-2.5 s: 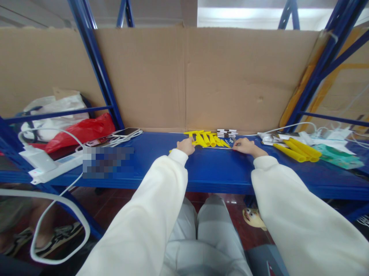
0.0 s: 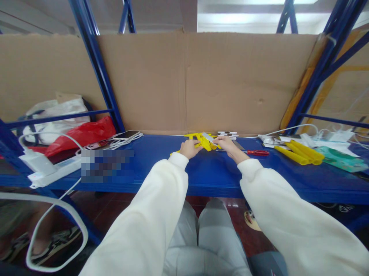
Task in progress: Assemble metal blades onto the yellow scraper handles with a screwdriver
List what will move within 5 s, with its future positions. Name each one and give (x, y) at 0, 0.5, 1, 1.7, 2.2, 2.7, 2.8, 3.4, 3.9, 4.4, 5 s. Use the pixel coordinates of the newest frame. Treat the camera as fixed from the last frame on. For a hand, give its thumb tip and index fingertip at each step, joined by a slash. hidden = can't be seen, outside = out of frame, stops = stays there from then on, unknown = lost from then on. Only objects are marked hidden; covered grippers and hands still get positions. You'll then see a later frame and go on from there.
yellow scraper handle: (192, 146) (192, 146) (193, 146) (196, 150) (196, 150) (199, 152) (199, 152) (197, 149) stops
metal scraper blade: (208, 138) (208, 141) (208, 142) (211, 145) (210, 146) (216, 151) (217, 151) (212, 143) (211, 146) stops
left hand: (201, 147)/(200, 142) (201, 147)/(201, 143) (203, 147)/(203, 143) (204, 152)/(210, 145) (204, 151)/(211, 146) (209, 152)/(215, 150) (210, 152)/(216, 148) (205, 148)/(210, 142) (204, 150)/(209, 144) stops
right hand: (212, 141)/(213, 143) (207, 145)/(213, 146) (205, 147)/(212, 148) (206, 153)/(213, 152) (208, 153)/(214, 150) (209, 141)/(216, 144) (209, 141)/(216, 143) (227, 134)/(226, 138) (226, 147)/(227, 148) (228, 145)/(226, 144) (232, 136)/(231, 136)

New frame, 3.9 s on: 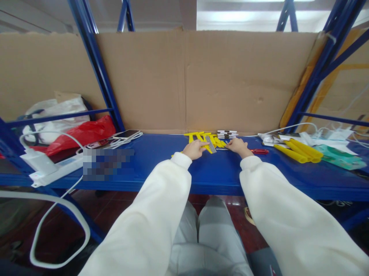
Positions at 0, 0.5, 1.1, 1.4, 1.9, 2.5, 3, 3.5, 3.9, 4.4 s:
yellow plastic clamp plate: (224, 143) (225, 142) (229, 139) (229, 139) (228, 138) (226, 135) (221, 135) (211, 144) (211, 144) (208, 146)
right hand: (226, 146)/(226, 147) (227, 144)/(226, 143) (231, 135)/(231, 135) (231, 135)/(231, 135) (228, 139)/(227, 139) (226, 136)/(225, 138) (219, 134)/(221, 137) (207, 141)/(212, 145) (208, 141)/(211, 145) (210, 142)/(207, 143)

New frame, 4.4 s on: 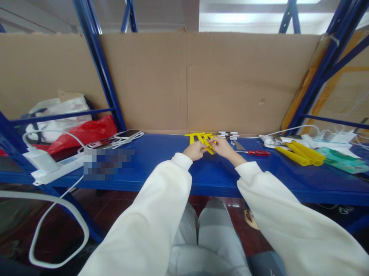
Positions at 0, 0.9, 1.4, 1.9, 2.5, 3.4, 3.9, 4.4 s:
left hand: (205, 150)/(209, 148) (203, 149)/(207, 147) (203, 148)/(207, 147) (203, 148)/(207, 145) (203, 148)/(206, 148) (202, 148)/(204, 141) (202, 149)/(206, 145) (205, 148)/(209, 142)

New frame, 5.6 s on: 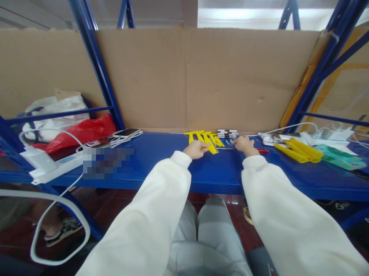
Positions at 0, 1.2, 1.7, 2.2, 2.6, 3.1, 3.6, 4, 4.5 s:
right hand: (235, 144)/(230, 144) (228, 145)/(227, 145) (213, 143)/(213, 143) (212, 143)/(212, 145) (212, 143)/(212, 144) (212, 143)/(212, 144) (212, 143)/(212, 144) (212, 142)/(213, 141) (209, 142)/(213, 138)

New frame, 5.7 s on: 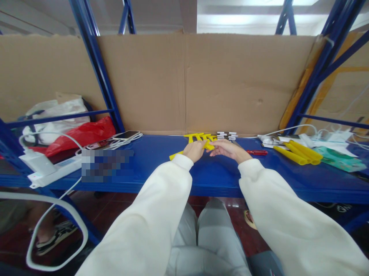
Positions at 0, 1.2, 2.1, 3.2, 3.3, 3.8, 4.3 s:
yellow plastic clamp plate: (208, 146) (195, 133) (204, 142) (202, 140) stops
left hand: (201, 148)/(207, 141) (202, 138)/(196, 138) (205, 149)/(204, 148) (203, 149)/(201, 146) stops
right hand: (207, 143)/(205, 146) (234, 146)/(231, 147) (235, 144)/(230, 144) (230, 144)/(228, 144) (225, 141)/(222, 143) (207, 143)/(206, 145) (206, 143)/(207, 146)

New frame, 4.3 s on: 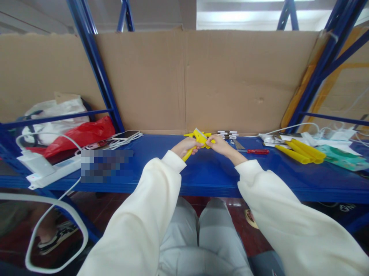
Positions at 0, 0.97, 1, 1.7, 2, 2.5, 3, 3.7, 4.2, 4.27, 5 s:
yellow scraper handle: (191, 150) (192, 148) (192, 148) (186, 148) stops
yellow plastic clamp plate: (200, 138) (200, 137) (200, 138) (193, 137) (192, 136) (192, 137) (192, 138) (193, 137) (190, 139) stops
red-handled screwdriver: (248, 151) (248, 151) (248, 151) (248, 151) (248, 150) (238, 143) (233, 143) (232, 143) (227, 146) stops
left hand: (203, 146)/(201, 144) (203, 146)/(202, 142) (203, 146)/(202, 142) (194, 144)/(195, 142) (194, 144)/(194, 141) (194, 145)/(193, 142) (194, 145)/(193, 143) (194, 146)/(194, 144) (192, 147)/(191, 144) stops
right hand: (206, 142)/(207, 145) (203, 143)/(210, 137) (203, 143)/(210, 137) (243, 144)/(241, 144) (253, 152)/(249, 152) (238, 146)/(241, 144) (233, 145)/(238, 144) (233, 145)/(236, 145) (229, 148)/(227, 148) (228, 150)/(227, 148) (225, 151)/(227, 149)

